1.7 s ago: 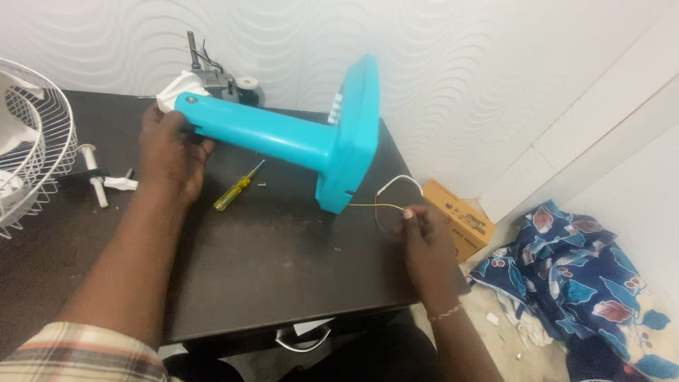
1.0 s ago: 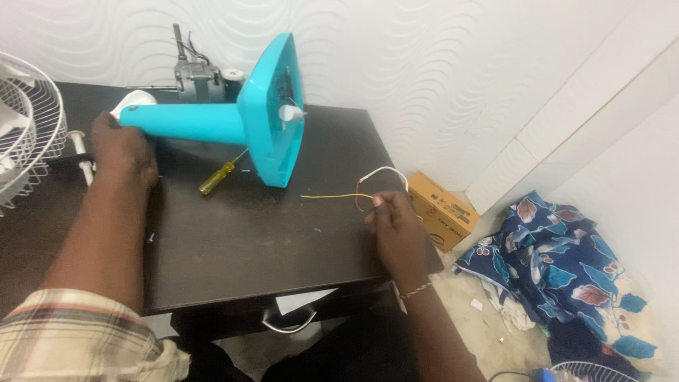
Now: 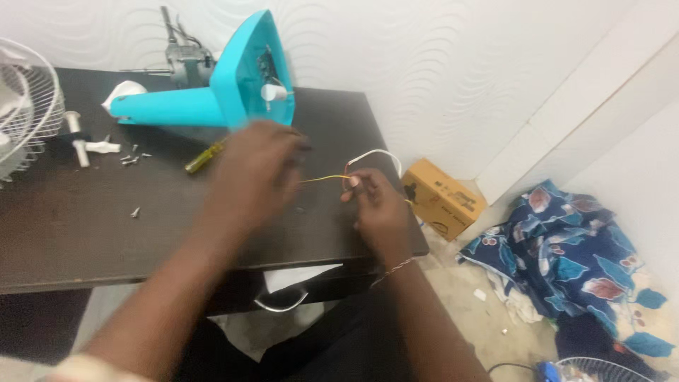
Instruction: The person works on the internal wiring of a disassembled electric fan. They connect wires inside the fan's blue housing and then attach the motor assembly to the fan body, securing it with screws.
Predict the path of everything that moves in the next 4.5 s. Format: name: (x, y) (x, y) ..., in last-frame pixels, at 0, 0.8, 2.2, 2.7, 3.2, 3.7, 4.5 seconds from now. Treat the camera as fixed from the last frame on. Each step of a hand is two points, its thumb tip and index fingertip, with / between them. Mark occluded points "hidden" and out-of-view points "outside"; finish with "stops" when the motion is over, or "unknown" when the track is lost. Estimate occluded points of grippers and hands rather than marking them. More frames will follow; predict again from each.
white power cord with red lead: (378, 152) (385, 153) (324, 119) (238, 66) (266, 71) (246, 108) (268, 144)
thin yellow wire: (331, 177) (342, 174) (210, 37) outside (325, 98) (313, 105) (301, 96)
left hand: (287, 173)/(295, 154) (338, 184)/(322, 173) (141, 16)/(127, 5) (98, 22)/(61, 1) (303, 116)/(302, 117) (307, 127)/(299, 130) (292, 113)/(284, 120)
right hand: (353, 176)/(349, 177) (353, 183)/(357, 182) (358, 148)/(351, 142) (299, 128)/(294, 109) (329, 125)/(340, 112) (327, 103)/(324, 89) (306, 104)/(306, 95)

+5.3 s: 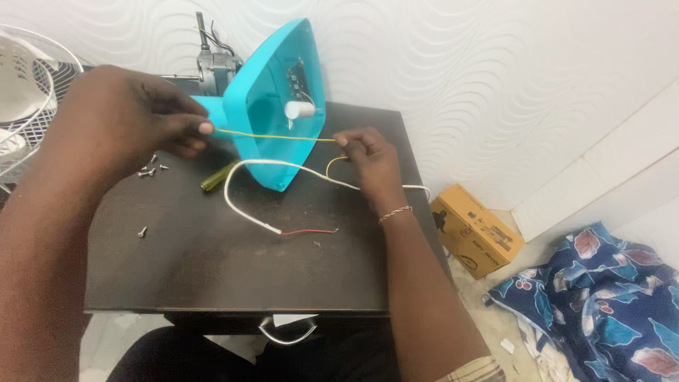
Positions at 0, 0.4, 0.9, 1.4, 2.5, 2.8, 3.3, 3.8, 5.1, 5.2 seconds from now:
turquoise fan stand with base: (257, 111) (257, 111) (257, 111) (257, 111) (251, 107) (225, 91) (215, 91) (216, 94) (196, 87) (196, 91)
white power cord with red lead: (308, 170) (308, 170) (308, 170) (308, 170) (308, 170) (308, 170) (308, 170) (311, 200) (282, 180) (280, 181)
thin yellow wire: (302, 139) (303, 134) (346, 122) (341, 135) (279, 141) (216, 139) (211, 172) stops
left hand: (201, 116)/(199, 107) (182, 109)/(184, 100) (185, 103)/(188, 100) (192, 128)/(194, 128) (215, 147)/(192, 111) (161, 131)/(144, 103) (150, 137)/(132, 107) (147, 138)/(132, 109) (120, 127)/(98, 102) (120, 128)/(100, 102)
right hand: (343, 137)/(340, 140) (343, 143)/(343, 144) (371, 132)/(372, 136) (354, 138)/(356, 141) (284, 150)/(286, 142) (226, 153)/(229, 149) (234, 146)/(235, 140) (389, 198)/(379, 184) (211, 213)/(197, 189) (201, 221)/(200, 192)

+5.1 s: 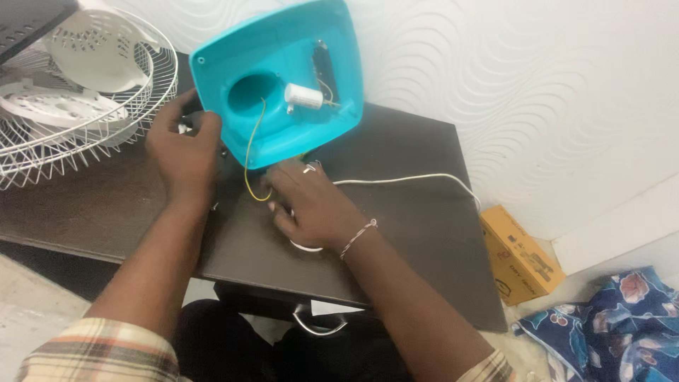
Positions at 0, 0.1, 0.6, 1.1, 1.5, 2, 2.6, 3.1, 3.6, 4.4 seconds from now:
white power cord with red lead: (350, 183) (348, 183) (384, 185) (382, 185) (382, 185) (322, 164) (296, 218) stops
thin yellow wire: (248, 183) (248, 183) (283, 172) (297, 167) (315, 156) (78, 25) (244, 146) (238, 156) (307, 154) (301, 150)
left hand: (212, 116)/(197, 93) (212, 117)/(199, 93) (208, 110)/(194, 89) (291, 166)/(277, 125) (300, 158)/(305, 154) (14, 9)/(61, 25) (327, 176)/(339, 154) (317, 181)/(331, 156) (285, 144)/(284, 135) (286, 133)/(296, 140)
right hand: (278, 204)/(269, 180) (268, 210)/(271, 183) (312, 180)/(313, 172) (308, 163)/(311, 161) (329, 150)/(332, 151) (355, 140)/(358, 164) (334, 137)/(313, 138) (323, 153)/(309, 151) (321, 152)/(308, 136) (305, 173)/(307, 157)

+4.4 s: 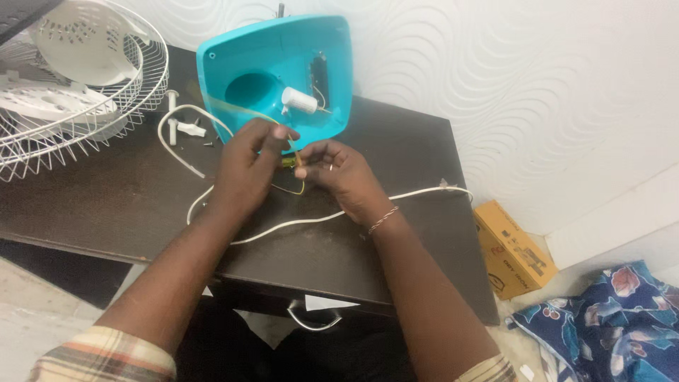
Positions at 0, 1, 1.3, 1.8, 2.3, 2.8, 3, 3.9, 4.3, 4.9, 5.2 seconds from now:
turquoise fan stand with base: (276, 83) (276, 83) (269, 88) (265, 88) (266, 87) (250, 60) (237, 49) (240, 54) (234, 45) stops
white power cord with red lead: (292, 223) (292, 223) (284, 235) (290, 253) (285, 249) (276, 220) (274, 203) (356, 214) (344, 206) (336, 201) (337, 200)
thin yellow wire: (295, 149) (316, 136) (339, 120) (328, 127) (273, 138) (230, 110) (219, 101) (204, 108) (210, 95) (189, 98) (195, 98)
left hand: (280, 132)/(290, 139) (229, 107)/(194, 90) (228, 118)/(197, 99) (224, 126)/(197, 104) (219, 126)/(199, 108) (202, 127)/(183, 108) (198, 125)/(174, 100) (199, 128)/(181, 104) stops
right hand: (299, 172)/(301, 155) (331, 150)/(335, 156) (352, 135)/(353, 141) (315, 143)/(319, 138) (277, 158)/(279, 152) (241, 121)/(238, 117) (233, 119)/(226, 113) (231, 129)/(215, 125) (222, 120)/(225, 113) (222, 117)/(222, 115) (227, 116)/(219, 101)

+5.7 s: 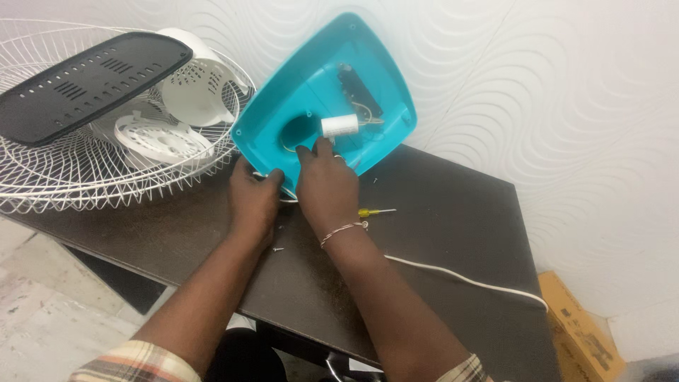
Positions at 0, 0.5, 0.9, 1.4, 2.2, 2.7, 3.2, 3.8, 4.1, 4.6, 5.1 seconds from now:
turquoise fan stand with base: (324, 108) (320, 106) (325, 111) (324, 110) (317, 105) (319, 103) (318, 107) (315, 102) (322, 110) (309, 98) (312, 104)
white power cord with red lead: (398, 260) (395, 258) (394, 260) (393, 258) (392, 258) (389, 255) (389, 256) (382, 244) (378, 250) (385, 242) (396, 247)
thin yellow wire: (289, 149) (291, 138) (299, 138) (294, 142) (286, 147) (296, 141) (294, 147) hidden hidden hidden hidden
left hand: (280, 172)/(268, 155) (278, 172)/(265, 153) (278, 174)/(268, 155) (278, 173)/(266, 154) (277, 173)/(265, 155) (276, 174)/(266, 158) (277, 171)/(269, 156) (275, 168)/(269, 153) (277, 163)/(272, 152) (267, 160)/(266, 149) (267, 165)/(265, 151)
right hand: (310, 167)/(304, 152) (304, 157)/(292, 141) (310, 153)/(300, 138) (307, 161)/(285, 147) (300, 156)/(291, 144) (293, 162)/(297, 150) (290, 163)/(298, 153) (285, 165)/(284, 144) (286, 164)/(294, 136) (275, 159)/(282, 154) (279, 162)/(283, 154)

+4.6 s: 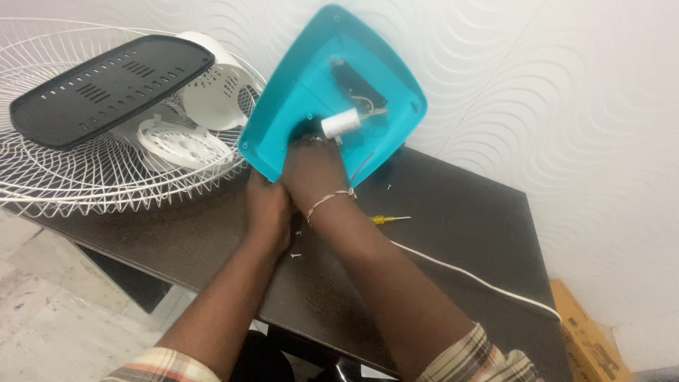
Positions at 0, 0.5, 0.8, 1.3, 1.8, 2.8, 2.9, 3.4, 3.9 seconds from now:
turquoise fan stand with base: (332, 102) (335, 108) (337, 109) (339, 110) (353, 123) (360, 124) (362, 123) (404, 134) (411, 138)
white power cord with red lead: (405, 248) (417, 254) (413, 254) (423, 258) (339, 222) (364, 218) (376, 226) (402, 227) (422, 220)
thin yellow wire: hidden hidden hidden hidden (337, 215) (361, 208) (366, 204) (394, 204) (426, 203)
left hand: (288, 164)/(286, 151) (288, 168)/(285, 154) (289, 165)/(288, 152) (292, 169)/(288, 154) (300, 172)/(290, 160) (342, 174)/(328, 150) (351, 178)/(338, 151) (316, 127)/(311, 124) (302, 120)/(295, 117)
right hand: (294, 161)/(301, 156) (298, 165)/(301, 156) (301, 165)/(306, 160) (300, 164)/(304, 161) (303, 175)/(311, 164) (332, 143)/(331, 150) (352, 143)/(345, 148) (410, 145)/(408, 145) (431, 144)/(426, 124)

